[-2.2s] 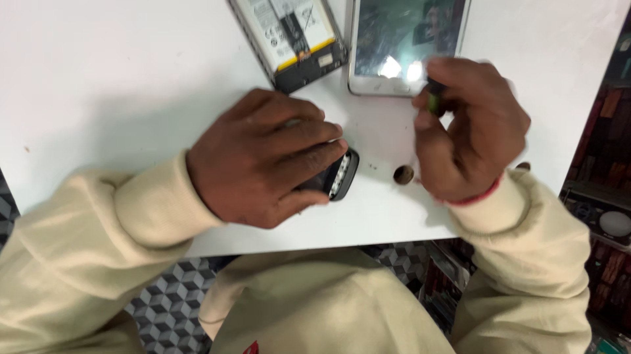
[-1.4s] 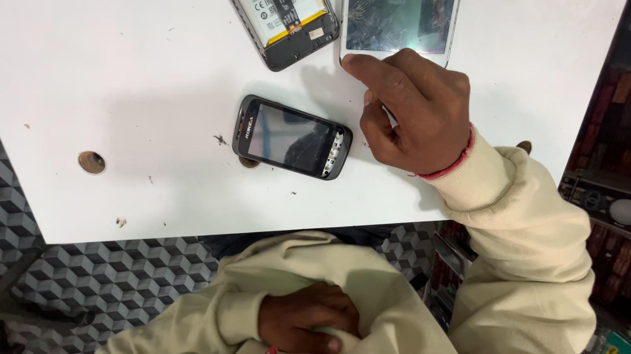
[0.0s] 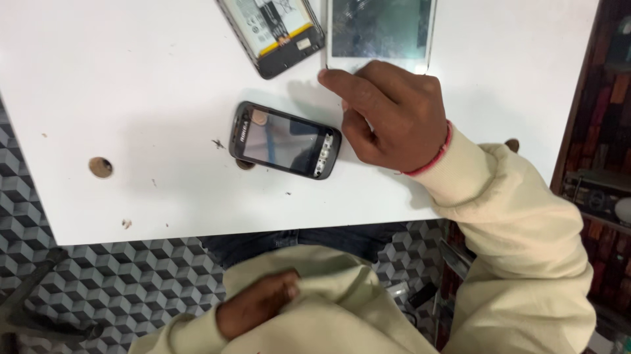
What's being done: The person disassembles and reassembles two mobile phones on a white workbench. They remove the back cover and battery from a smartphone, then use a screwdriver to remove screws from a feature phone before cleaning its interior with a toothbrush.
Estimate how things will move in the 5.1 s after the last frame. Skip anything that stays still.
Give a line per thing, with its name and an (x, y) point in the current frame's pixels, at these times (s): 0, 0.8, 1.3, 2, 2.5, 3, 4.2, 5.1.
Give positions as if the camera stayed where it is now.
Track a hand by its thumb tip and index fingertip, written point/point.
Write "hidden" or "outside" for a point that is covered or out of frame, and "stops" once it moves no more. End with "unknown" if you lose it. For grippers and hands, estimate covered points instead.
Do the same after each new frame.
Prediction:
left hand: (297, 297)/(294, 302) (273, 300)/(283, 294) (250, 296)/(262, 295) (303, 273)/(310, 259) (297, 236)/(299, 218) (258, 291)/(267, 283) (231, 248)/(235, 231) (367, 304)/(359, 286)
right hand: (358, 96)/(328, 71) (362, 97)/(328, 74) (356, 99)/(323, 79) (351, 111)/(319, 89) (349, 119)/(322, 97) (350, 114)/(319, 93) (347, 126)/(318, 107) (346, 114)/(316, 100)

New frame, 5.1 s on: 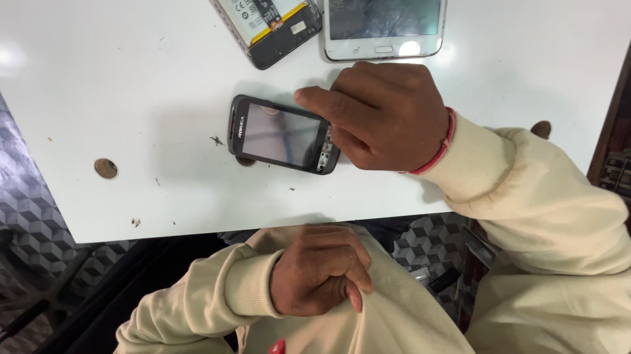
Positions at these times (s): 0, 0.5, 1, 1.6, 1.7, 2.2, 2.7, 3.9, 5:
green and black screwdriver: hidden hidden hidden hidden hidden (385, 72) (384, 79) (390, 112) (400, 117)
left hand: (368, 305)/(360, 286) (363, 305)/(357, 278) (362, 298)/(356, 270) (362, 297)/(357, 269) (361, 297)/(358, 269) (359, 298)/(356, 269) (358, 299)/(356, 271) (354, 310)/(354, 278) (355, 313)/(353, 282)
right hand: (339, 105)/(302, 93) (337, 108)/(297, 99) (340, 111)/(297, 102) (340, 110)/(300, 102) (345, 106)/(309, 96) (391, 87)/(417, 64) (403, 113)/(381, 74) (435, 128)/(376, 101) (450, 131)/(396, 111)

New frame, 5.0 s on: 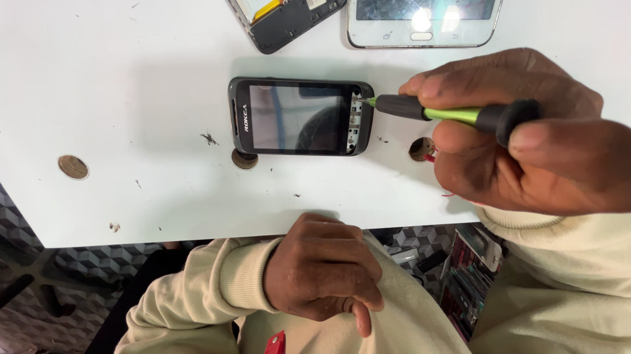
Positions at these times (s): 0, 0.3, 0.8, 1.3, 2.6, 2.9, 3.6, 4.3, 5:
small black Rokea phone: (302, 116) (299, 111) (301, 110) (306, 102) (306, 102) (306, 102) (306, 102) (306, 102) (302, 107)
green and black screwdriver: (444, 113) (437, 116) (451, 122) (469, 114) (486, 86) (484, 81) (431, 103) (428, 108) (432, 120)
yellow and purple toothbrush: hidden hidden hidden hidden hidden hidden hidden (255, 18) (221, 59)
left hand: (373, 339)/(371, 302) (373, 338)/(371, 301) (380, 332)/(375, 298) (383, 337)/(381, 298) (375, 335)/(372, 296) (374, 348)/(369, 308) outside outside (288, 93)/(268, 34)
right hand: (512, 136)/(437, 104) (515, 138)/(443, 112) (528, 129)/(429, 128) (462, 126)/(484, 109) (454, 110)/(458, 76) (455, 112)/(461, 73) (397, 101)/(458, 101) (401, 95)/(415, 113) (403, 129)/(461, 121)

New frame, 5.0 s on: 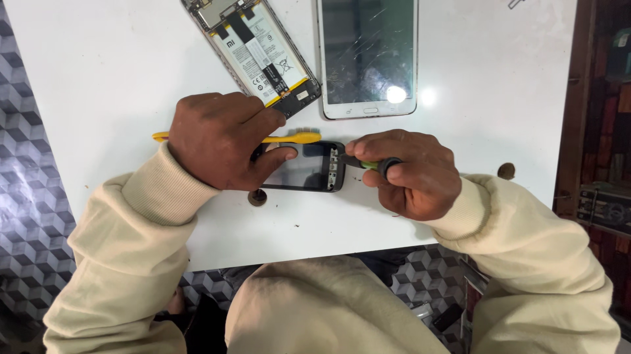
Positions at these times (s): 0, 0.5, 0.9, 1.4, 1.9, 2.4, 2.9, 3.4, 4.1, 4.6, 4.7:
small black Rokea phone: (299, 165) (301, 166) (300, 166) (237, 144) (181, 91) stops
green and black screwdriver: (370, 164) (366, 157) (359, 146) (357, 142) (355, 138) stops
yellow and purple toothbrush: (246, 139) (246, 143) (248, 143) (194, 91) (182, 96) (306, 154) (339, 78) (338, 80) (332, 110) (322, 105) (327, 94)
opened Mi smartphone with exposed battery: (253, 49) (253, 49) (253, 49) (253, 49) (253, 49) (253, 49) (250, 46) (267, 97) (277, 143) (283, 146) (284, 147)
white tablet with cracked screen: (369, 53) (369, 53) (369, 53) (369, 53) (382, 22) (377, 33) stops
left hand: (289, 157)/(276, 123) (300, 181)/(284, 126) (293, 159)/(273, 142) (227, 121)/(236, 108) (200, 94)/(201, 95) (302, 172)/(301, 160) (315, 135)/(284, 78) (323, 158)/(296, 115) (314, 210)/(316, 193) (311, 209)/(310, 202) (312, 210)/(311, 203)
right hand: (363, 174)/(384, 163) (357, 163)/(378, 151) (342, 156)/(375, 138) (357, 136)/(323, 111) (403, 84)/(378, 50) (345, 152)/(317, 128) (361, 88)/(360, 68) (341, 112)/(348, 59) (347, 110)/(341, 91) (337, 107)/(331, 91) (347, 97)/(338, 88)

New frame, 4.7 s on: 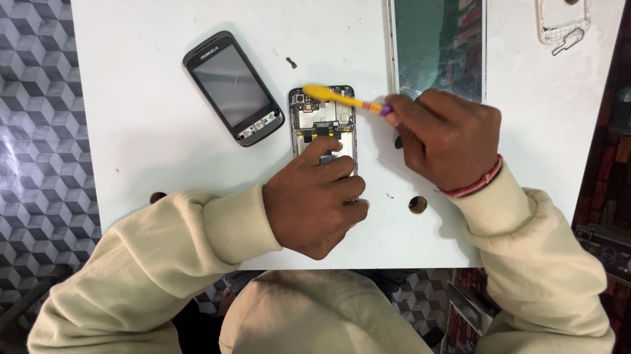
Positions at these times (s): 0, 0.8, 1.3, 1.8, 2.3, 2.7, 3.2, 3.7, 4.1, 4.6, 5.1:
yellow and purple toothbrush: (376, 107) (384, 102) (375, 118) (369, 119) (377, 122) (392, 104) (417, 91) (417, 91) (420, 101) (414, 128) (392, 131)
left hand: (344, 218)/(343, 211) (343, 219)/(338, 210) (347, 219)/(341, 212) (348, 219)/(346, 211) (348, 220)/(350, 208) (331, 174)/(350, 159) (317, 134)/(313, 105) (316, 134)/(318, 107) (314, 133)/(318, 107) (301, 124)/(315, 107) (306, 124)/(315, 107)
right hand: (394, 113)/(388, 102) (396, 103)/(403, 95) (386, 122)/(389, 103) (382, 120)/(386, 109) (386, 126)/(390, 109) (402, 109)/(408, 95) (428, 97)/(431, 86) (431, 97)/(440, 90) (428, 104)/(434, 91) (429, 130)/(429, 112) (401, 133)/(408, 118)

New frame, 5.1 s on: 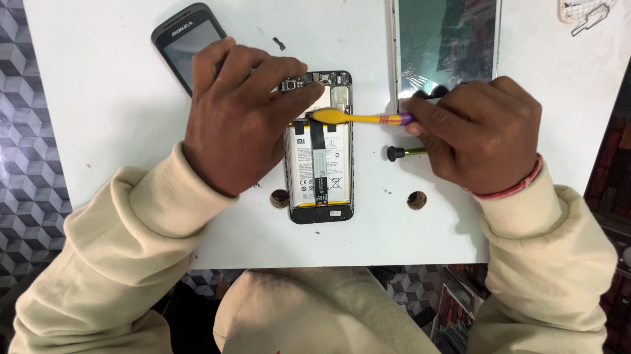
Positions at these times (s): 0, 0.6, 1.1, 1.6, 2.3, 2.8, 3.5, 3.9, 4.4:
yellow and purple toothbrush: (393, 119) (365, 123) (361, 131) (358, 139) (366, 134) (405, 109) (436, 110) (428, 103) (424, 105)
opened Mi smartphone with exposed battery: (319, 147) (322, 170) (321, 171) (321, 170) stops
left hand: (300, 111)/(310, 93) (301, 113)/(320, 104) (292, 138)/(333, 80) (291, 135)/(328, 87) (290, 139)/(328, 94) (286, 134)/(335, 95) (288, 133)/(321, 111) (315, 153)/(327, 104) (317, 152)/(328, 106)
right hand: (403, 121)/(411, 104) (377, 119)/(378, 103) (375, 128)/(373, 110) (376, 138)/(378, 123) (382, 131)/(388, 121) (419, 110)/(420, 98) (457, 118)/(456, 103) (450, 108)/(452, 96) (443, 112)/(448, 98)

